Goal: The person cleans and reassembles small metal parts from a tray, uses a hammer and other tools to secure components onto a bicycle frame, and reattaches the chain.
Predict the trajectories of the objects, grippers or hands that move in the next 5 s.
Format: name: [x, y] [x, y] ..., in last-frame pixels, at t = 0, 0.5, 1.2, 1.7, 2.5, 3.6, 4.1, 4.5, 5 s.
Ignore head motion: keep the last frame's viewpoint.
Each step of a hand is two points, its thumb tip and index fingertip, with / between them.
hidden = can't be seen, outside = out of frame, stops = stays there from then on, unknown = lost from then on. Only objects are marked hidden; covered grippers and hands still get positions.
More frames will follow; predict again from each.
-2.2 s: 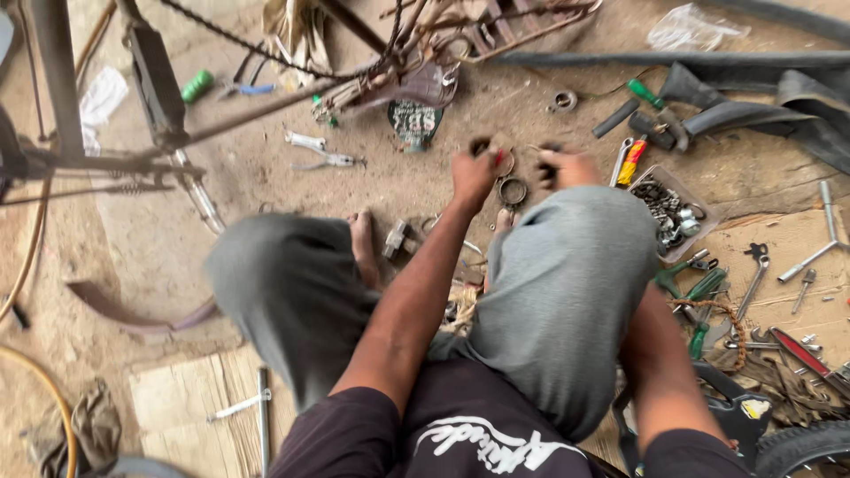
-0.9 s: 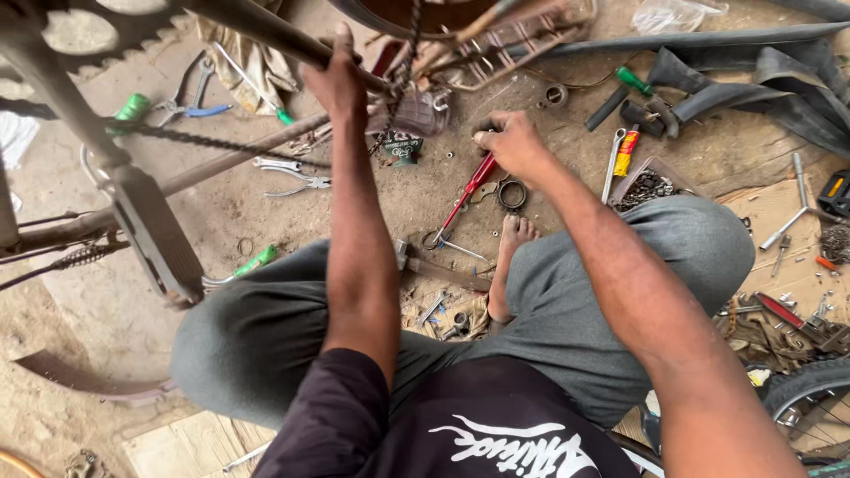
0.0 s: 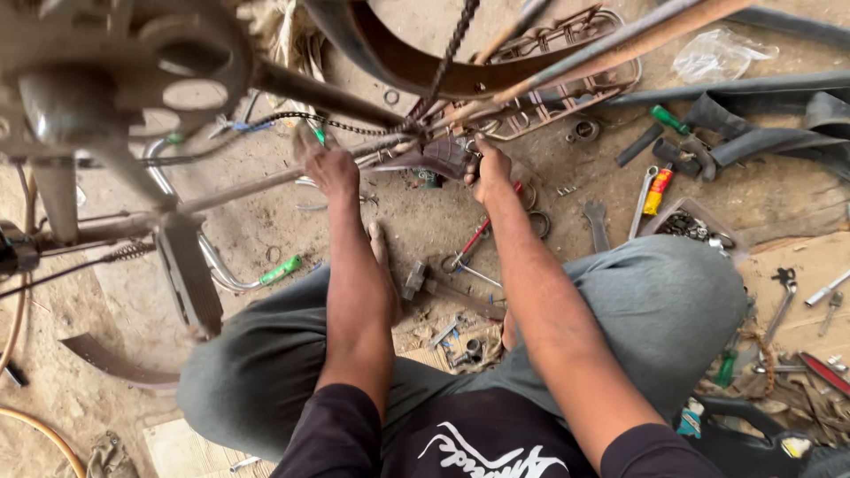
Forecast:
thin metal bolt: hidden hidden [499, 140] hidden hidden hidden hidden hidden [512, 111]
left hand: [324, 137]/[320, 122] [388, 101]/[393, 99] [392, 123]/[389, 117] [476, 152]/[480, 142] [357, 159]/[354, 162] unknown
right hand: [478, 136]/[472, 145] [486, 131]/[478, 140] [517, 130]/[508, 147] [497, 148]/[494, 155] [566, 102]/[550, 117] [589, 81]/[572, 93] [576, 95]/[560, 111] [591, 82]/[568, 96] [525, 126]/[525, 119]

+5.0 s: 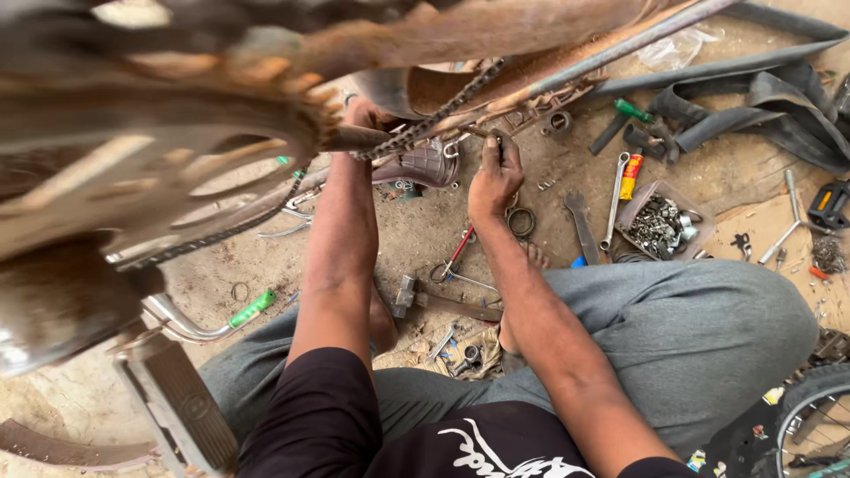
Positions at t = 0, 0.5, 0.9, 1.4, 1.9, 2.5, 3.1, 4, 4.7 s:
thin metal bolt: [475, 130] [599, 132] hidden hidden hidden hidden hidden [543, 48] [543, 48]
rusty bicycle mudguard: [491, 84] [491, 84] [550, 66] [542, 56] [551, 38] [496, 59] [516, 56] [462, 70] [470, 70]
right hand: [491, 144]/[490, 136] [617, 114]/[607, 108] [607, 56]/[603, 57] [589, 58]/[588, 52] [554, 65]/[559, 64] [503, 87]/[505, 81] [530, 83]/[530, 74] [465, 110]/[447, 100] [475, 113]/[464, 83]

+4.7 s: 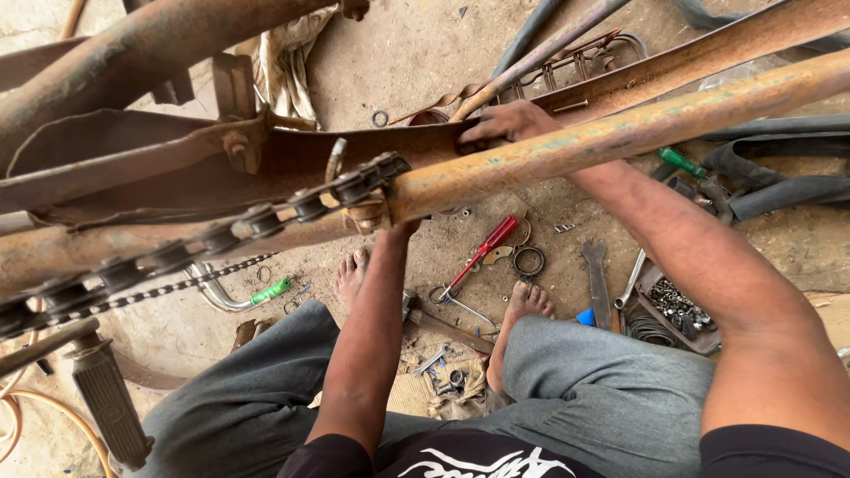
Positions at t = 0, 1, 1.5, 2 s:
rusty bicycle mudguard: [449, 138] [429, 117] hidden hidden
right hand: [484, 159]/[473, 129] [453, 133]/[451, 114] [544, 107]/[551, 96] [553, 107]/[559, 102]

